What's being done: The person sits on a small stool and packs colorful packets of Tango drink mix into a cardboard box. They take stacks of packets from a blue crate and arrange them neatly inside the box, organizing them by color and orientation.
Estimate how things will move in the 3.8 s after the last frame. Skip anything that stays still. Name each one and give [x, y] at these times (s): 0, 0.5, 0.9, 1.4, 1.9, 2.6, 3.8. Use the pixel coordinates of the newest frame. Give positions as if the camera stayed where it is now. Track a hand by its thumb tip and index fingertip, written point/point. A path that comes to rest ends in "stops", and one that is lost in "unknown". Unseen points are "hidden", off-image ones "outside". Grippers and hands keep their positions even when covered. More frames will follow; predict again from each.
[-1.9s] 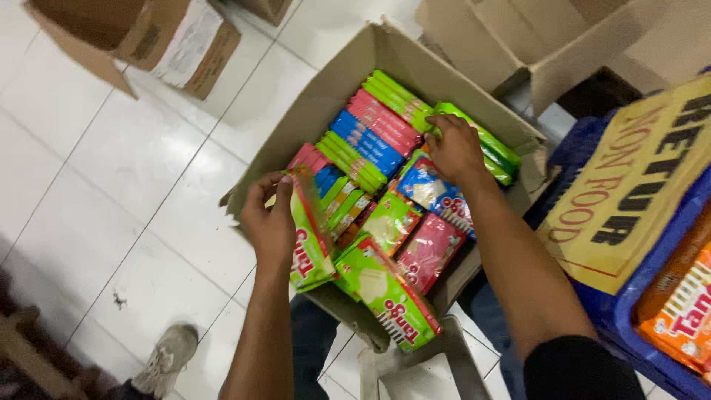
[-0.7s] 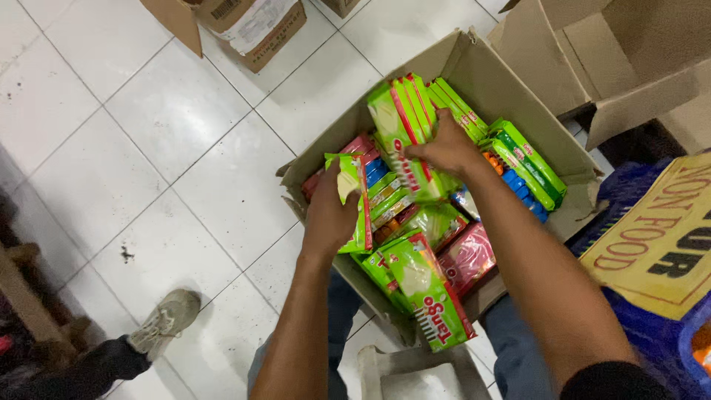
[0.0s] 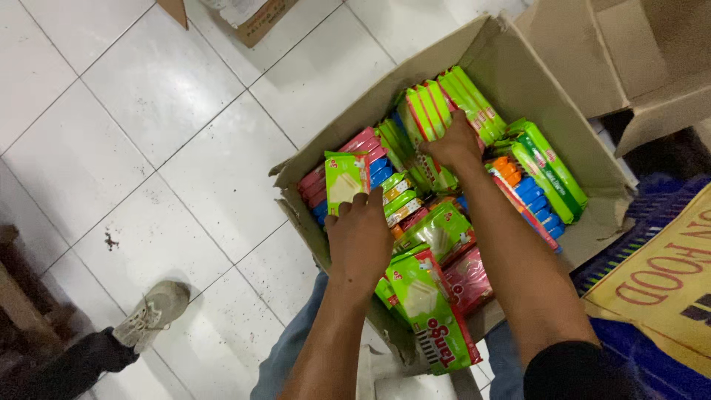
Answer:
lime green Tango packet: [347, 194] [350, 207] [350, 207] [350, 196] [350, 196] [428, 129] [422, 163]
stack of lime green Tango packets: [429, 131] [406, 149] [409, 158] [408, 158] [408, 158] [457, 122] [425, 142]
left hand: [379, 227]/[375, 191] [403, 234]/[406, 211] [422, 243]/[424, 234] [373, 230]/[369, 205] [379, 235]/[321, 199] [452, 189]/[399, 136] [397, 226]/[397, 186]
right hand: [422, 145]/[449, 119] [394, 169]/[415, 143] [408, 163]/[409, 127] [425, 143]/[421, 118] [419, 145]/[418, 128] [427, 147]/[437, 103] [434, 142]/[436, 109]

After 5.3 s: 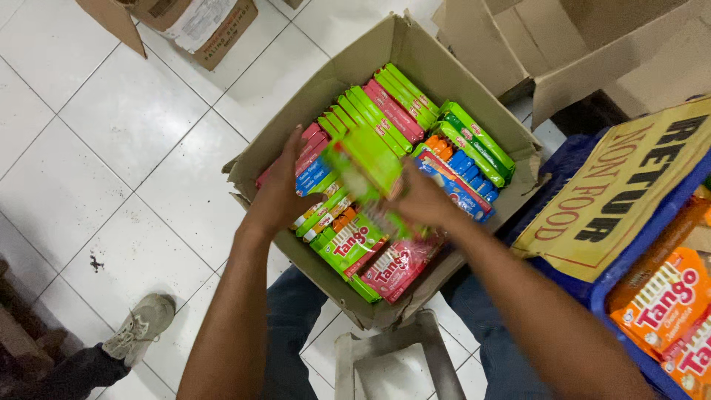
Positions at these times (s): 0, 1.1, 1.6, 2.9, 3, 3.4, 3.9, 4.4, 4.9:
stack of lime green Tango packets: [373, 178] [387, 104] stops
blue Tango packet: [453, 186] [453, 186] [432, 181] [383, 147] [385, 135] [379, 161] [426, 73] [399, 66] [397, 74]
left hand: [325, 201]/[303, 129] [339, 205]/[333, 161] [366, 241]/[353, 213] [342, 174]/[347, 155] [343, 167]/[346, 145] [343, 171]/[359, 154] [342, 186]/[317, 129] [359, 211]/[354, 164] [360, 207]/[355, 168]
right hand: [378, 201]/[390, 168] [385, 118]/[388, 95] [418, 193]/[440, 156] [401, 160]/[399, 124] [424, 147]/[437, 111] [369, 178]/[384, 136] [431, 98]/[436, 90] [408, 78]/[412, 72] [404, 88]/[404, 82]

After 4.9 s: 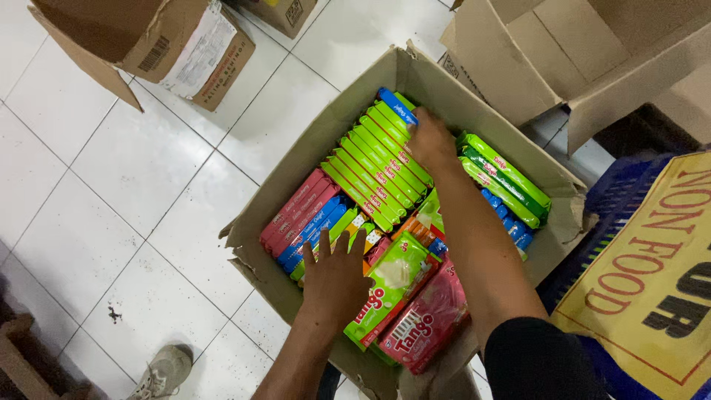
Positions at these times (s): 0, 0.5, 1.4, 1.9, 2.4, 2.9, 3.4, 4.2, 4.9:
stack of lime green Tango packets: [389, 288] [389, 288] [389, 288] [389, 288] [389, 288] [389, 288] [391, 277] [363, 215] [400, 91]
left hand: [370, 282]/[361, 233] [369, 284]/[360, 235] [368, 283]/[356, 236] [372, 280]/[358, 236] [369, 281]/[354, 236] [375, 282]/[356, 238] [391, 323]/[370, 254] [352, 240]/[349, 197] [379, 272]/[377, 229]
right hand: [413, 125]/[413, 116] [366, 169]/[388, 126] [348, 211]/[345, 164] [350, 213]/[341, 172] [368, 171]/[368, 144] [391, 153]/[408, 117] [388, 154]/[399, 113] [345, 231]/[396, 168] [416, 125]/[423, 76]

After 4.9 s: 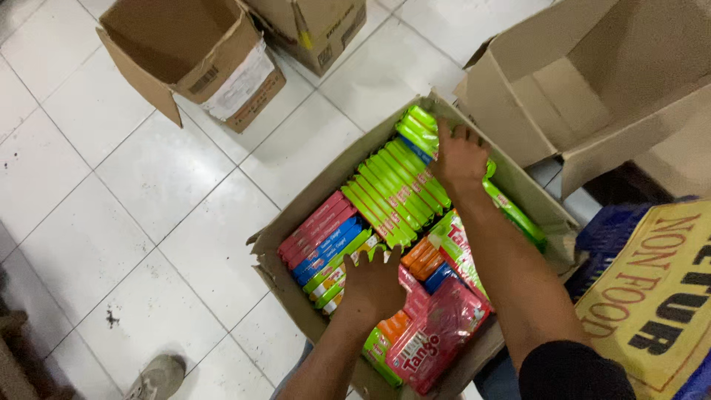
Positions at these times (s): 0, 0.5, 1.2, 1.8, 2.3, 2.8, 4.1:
blue Tango packet: [417, 151] [417, 151] [421, 150] [401, 182] [377, 223] [373, 223] [372, 216]
stack of lime green Tango packets: [423, 132] [429, 129] [355, 222] [353, 216] [404, 145] [431, 129] [423, 141]
left hand: [399, 286]/[397, 248] [400, 283]/[394, 246] [361, 208]/[337, 214] [363, 199]/[339, 200] [385, 205]/[343, 199] [397, 221]/[354, 202] [403, 233]/[368, 209]
right hand: [435, 161]/[444, 122] [437, 158]/[452, 123] [427, 170]/[435, 150] [398, 199]/[391, 194] [417, 179]/[439, 135] [440, 160]/[461, 115] [412, 170]/[416, 143]

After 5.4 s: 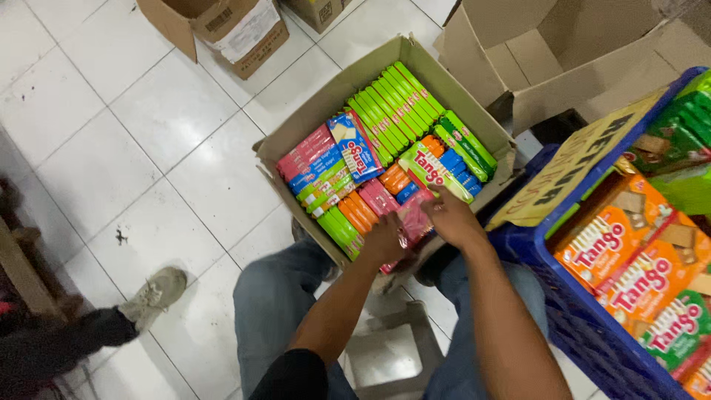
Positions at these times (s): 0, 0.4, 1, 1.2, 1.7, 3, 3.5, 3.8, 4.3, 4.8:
lime green Tango packet: [434, 173] [434, 173] [434, 173] [434, 173] [434, 173] [407, 177] [376, 209] [384, 204] [371, 211] [360, 192]
stack of pink Tango packets: [411, 222] [400, 219] [364, 205] [364, 205] [335, 242] [350, 244] stops
left hand: [405, 241]/[394, 220] [409, 226]/[382, 212] [355, 214]/[350, 207] [338, 206]/[317, 201] [315, 226]/[321, 233] [364, 256]/[349, 226] [366, 257]/[352, 226] [356, 252]/[349, 215] [355, 239]/[327, 199] [344, 199]/[335, 190]
right hand: [421, 203]/[428, 187] [427, 187]/[445, 170] [348, 219]/[356, 205] [352, 221]/[370, 194] [334, 262]/[345, 229] [400, 190]/[413, 173] [374, 229]/[371, 198] [381, 221]/[377, 202] [378, 227]/[373, 209] [389, 195]/[373, 174]

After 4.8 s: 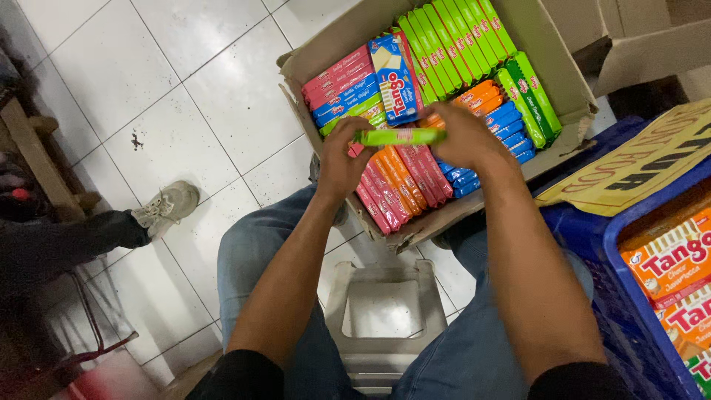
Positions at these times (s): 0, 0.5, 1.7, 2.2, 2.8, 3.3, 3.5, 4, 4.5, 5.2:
blue Tango packet: [394, 78] [394, 78] [394, 78] [394, 78] [397, 58] [405, 170] [395, 169] [404, 185] stops
lime green Tango packet: [401, 137] [411, 106] [390, 181] [394, 188] stops
left hand: [382, 143]/[374, 129] [412, 185]/[392, 132] [368, 175]/[357, 146] [383, 190]/[389, 166] [382, 194]/[387, 166] [382, 191]/[386, 165] [381, 197]/[388, 166] [362, 242]/[361, 196] unknown
right hand: [436, 147]/[422, 117] [406, 136]/[416, 103] [396, 190]/[389, 172] [406, 139]/[407, 108] [403, 104]/[421, 78] [421, 194]/[417, 172] [402, 203]/[408, 182] [415, 223]/[427, 191] [421, 301]/[414, 244] outside/[532, 382]

